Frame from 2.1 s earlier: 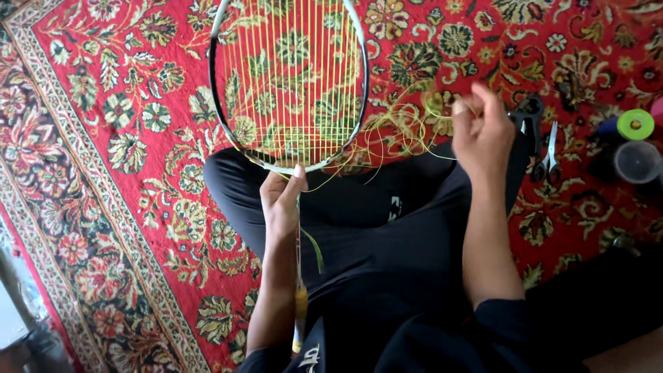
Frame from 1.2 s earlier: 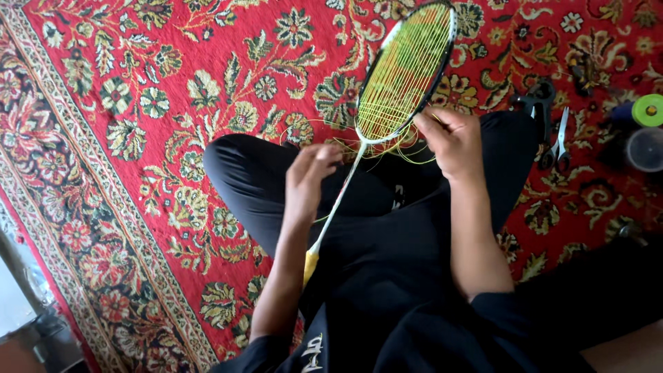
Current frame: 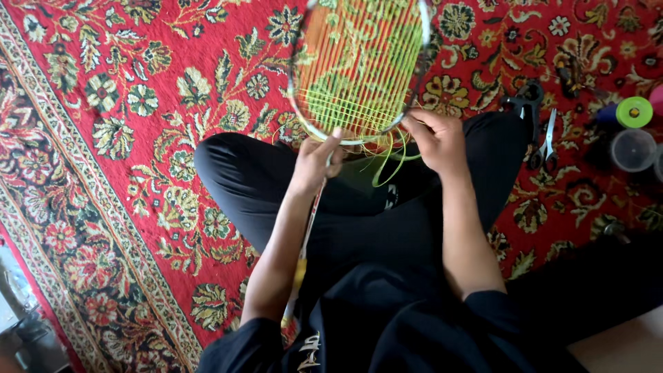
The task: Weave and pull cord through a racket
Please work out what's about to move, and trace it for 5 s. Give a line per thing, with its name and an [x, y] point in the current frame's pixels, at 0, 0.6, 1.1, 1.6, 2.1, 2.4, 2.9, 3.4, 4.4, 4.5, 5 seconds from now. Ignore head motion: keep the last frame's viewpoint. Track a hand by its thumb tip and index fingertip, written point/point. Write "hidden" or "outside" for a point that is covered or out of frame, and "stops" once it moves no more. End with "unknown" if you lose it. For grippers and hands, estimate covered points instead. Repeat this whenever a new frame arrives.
black and white badminton racket: [355, 70] [321, 81] [329, 82] [329, 90] [320, 90] [316, 77] [342, 70] [343, 71] [349, 82] [345, 81] [359, 91]
neon yellow racket cord: [385, 153] [385, 148] [399, 159] [404, 130] [435, 124] [402, 137] [394, 140] [393, 132] [399, 129] [394, 130] [389, 128]
left hand: [340, 126]/[343, 149] [319, 150]/[320, 157] [331, 151]/[330, 168] [330, 162]/[330, 170] [326, 164]/[331, 167] [316, 153]/[325, 150] [331, 150]/[341, 147] [331, 153]/[342, 150] [348, 158]/[349, 183] [346, 156]/[343, 186] [363, 147]/[360, 168]
right hand: [403, 120]/[398, 118] [471, 103]/[452, 100] [432, 137]/[415, 154] [418, 134]/[447, 156] [485, 100]/[485, 113] [483, 110]/[470, 101] [410, 134]/[411, 135] [409, 133]/[411, 133] [410, 146]/[411, 126] [406, 140]/[408, 121] [397, 125]/[407, 111]

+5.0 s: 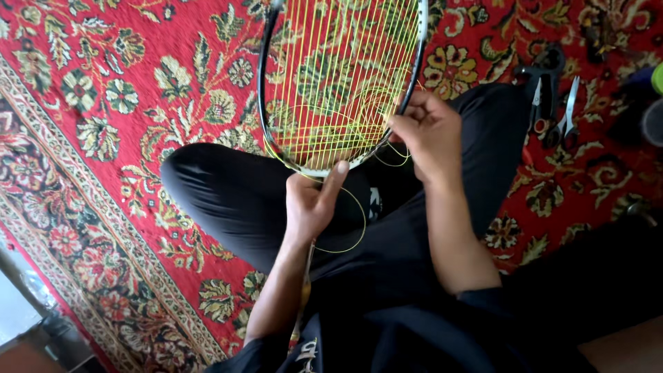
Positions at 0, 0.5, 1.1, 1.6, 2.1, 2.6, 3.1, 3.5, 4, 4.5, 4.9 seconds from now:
black and white badminton racket: [339, 85] [335, 81] [337, 81] [341, 112] [339, 112] [339, 113] [348, 114] [353, 114] [360, 116] [359, 119] [364, 118]
left hand: [345, 155]/[343, 178] [337, 157]/[339, 177] [336, 164]/[339, 179] [342, 189]/[349, 180] [340, 188]/[349, 181] [341, 189]/[347, 181] [345, 190]/[351, 180] [348, 186]/[340, 209] [347, 191]/[359, 195] [354, 191]/[329, 218] [357, 191]/[344, 217]
right hand: [387, 118]/[398, 101] [388, 127]/[392, 106] [382, 138]/[390, 92] [396, 76]/[404, 27] [392, 61]/[395, 7] [376, 54]/outside [375, 47]/outside [368, 38]/outside [372, 40]/outside [364, 35]/outside [359, 36]/[348, 4]

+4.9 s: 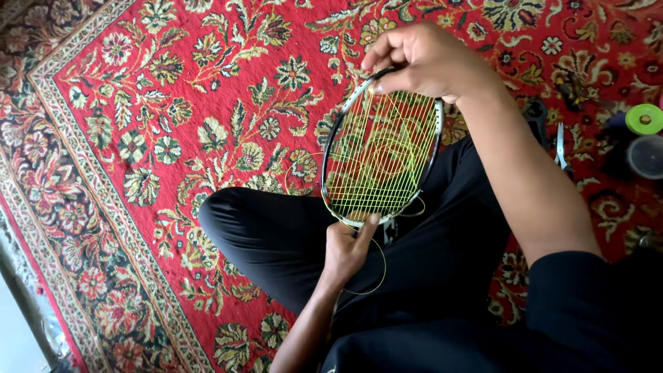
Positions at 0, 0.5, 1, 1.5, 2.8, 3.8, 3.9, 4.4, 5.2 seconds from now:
black and white badminton racket: [379, 153] [387, 155] [397, 159] [398, 161] [400, 139] [404, 146] [405, 146] [414, 147] [295, 144]
neon yellow racket cord: [385, 153] [387, 153] [386, 151] [393, 156] [351, 173] [351, 182] [351, 182] [352, 194] [314, 181]
left hand: [375, 217]/[364, 242] [380, 217]/[376, 237] [343, 207]/[326, 175] [369, 112]/[368, 110] [339, 181]/[334, 161] [343, 195]/[346, 179] [343, 196]/[346, 179] [355, 201]/[355, 181] [233, 134]/[248, 147]
right hand: [374, 93]/[365, 72] [371, 99]/[362, 82] [381, 115]/[360, 96] [374, 118]/[354, 98] [360, 169]/[360, 165] [358, 178]/[361, 180] [357, 179]/[360, 180] [349, 180]/[353, 158] [517, 150]/[526, 144]

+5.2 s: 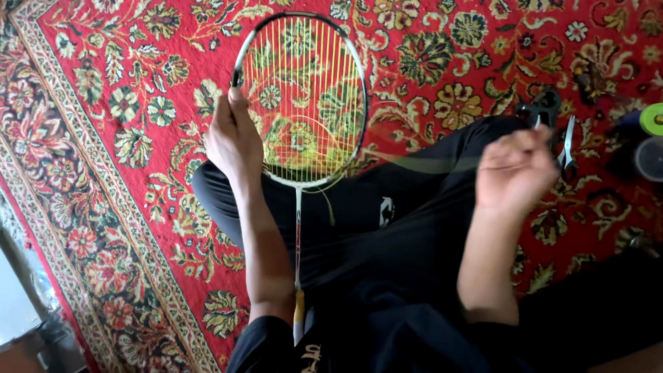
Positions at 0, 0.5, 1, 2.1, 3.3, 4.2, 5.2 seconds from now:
black and white badminton racket: [299, 112] [334, 114] [337, 113] [356, 114] [373, 124] [369, 158] [380, 160]
neon yellow racket cord: [316, 153] [328, 161] [329, 161] [339, 157] [354, 162] [343, 149] [360, 148]
left hand: [233, 94]/[249, 111] [255, 91]/[278, 112] [258, 93]/[279, 111] [287, 91]/[298, 96] [319, 110]/[317, 86] [315, 139]/[310, 119] [326, 140]/[324, 123]
right hand: [532, 137]/[543, 132] [401, 173]/[401, 172] [399, 176]/[401, 168] [403, 167]/[406, 148] [393, 166]/[407, 136] [422, 127]/[420, 92] [416, 124]/[417, 83]

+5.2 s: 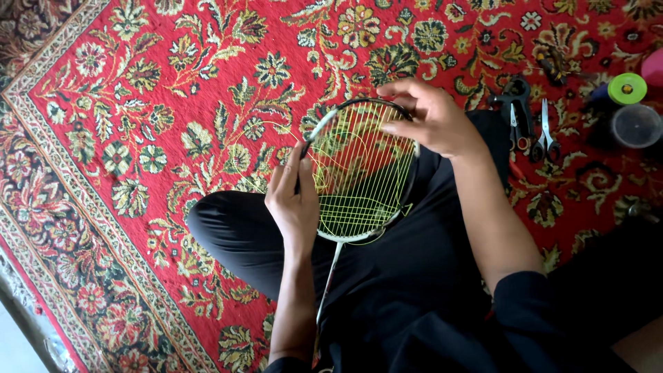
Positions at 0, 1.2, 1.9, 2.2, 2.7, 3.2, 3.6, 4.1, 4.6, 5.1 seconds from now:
black and white badminton racket: [357, 174] [370, 176] [372, 176] [375, 175] [380, 174] [380, 170] [388, 157] [386, 160] [394, 162] [395, 159]
neon yellow racket cord: [337, 166] [343, 164] [338, 169] [345, 173] [357, 175] [340, 173] [319, 173] [313, 177] stops
left hand: [303, 163]/[298, 147] [321, 161]/[318, 145] [328, 164]/[321, 145] [336, 162]/[330, 143] [353, 155]/[349, 138] [331, 165]/[326, 148] [335, 194]/[326, 170] [344, 205]/[325, 168] [348, 201]/[336, 171] [344, 202]/[339, 180]
right hand: [384, 134]/[379, 97] [375, 121]/[366, 90] [358, 129]/[353, 112] [357, 131]/[349, 119] [356, 141]/[340, 125] [345, 129]/[344, 129] [350, 229]/[335, 229] [331, 193]/[323, 194] [352, 176]/[348, 174] [348, 185]/[348, 184]

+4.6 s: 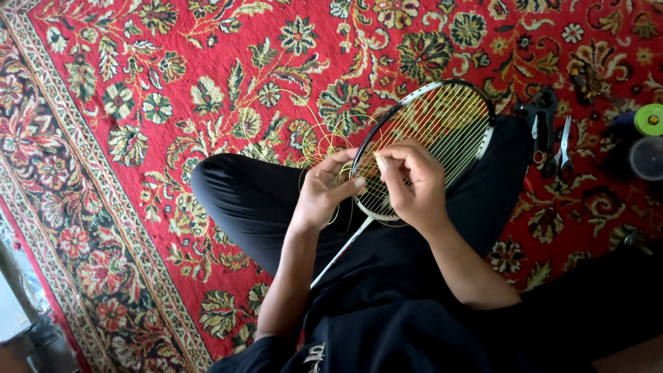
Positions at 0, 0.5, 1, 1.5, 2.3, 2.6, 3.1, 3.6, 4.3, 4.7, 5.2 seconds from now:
black and white badminton racket: [421, 151] [422, 149] [421, 150] [352, 142] [343, 123] [302, 114] [321, 113] [332, 110] [335, 102] [289, 96] [319, 100]
neon yellow racket cord: [342, 150] [338, 148] [332, 147] [337, 231] [346, 169] [337, 164] [346, 180] [342, 169] [345, 169] [325, 158] [342, 178]
left hand: [366, 185]/[358, 152] [361, 185]/[359, 161] [363, 187]/[360, 162] [328, 91]/[331, 81] [292, 71]/[295, 84] [239, 71]/[247, 84] [259, 62]/[268, 80] [264, 108]/[278, 106] [259, 100]/[281, 107] [214, 111]/[226, 101] [245, 105]/[261, 101]
right hand: [381, 159]/[377, 155] [374, 167]/[374, 166] [373, 164]/[371, 164] [359, 223]/[356, 223] [399, 157]/[407, 132] [480, 112]/[503, 144] [378, 161]/[379, 160] [422, 137]/[410, 141] [404, 154]/[394, 153] [459, 102]/[476, 78] [390, 147]/[387, 144]

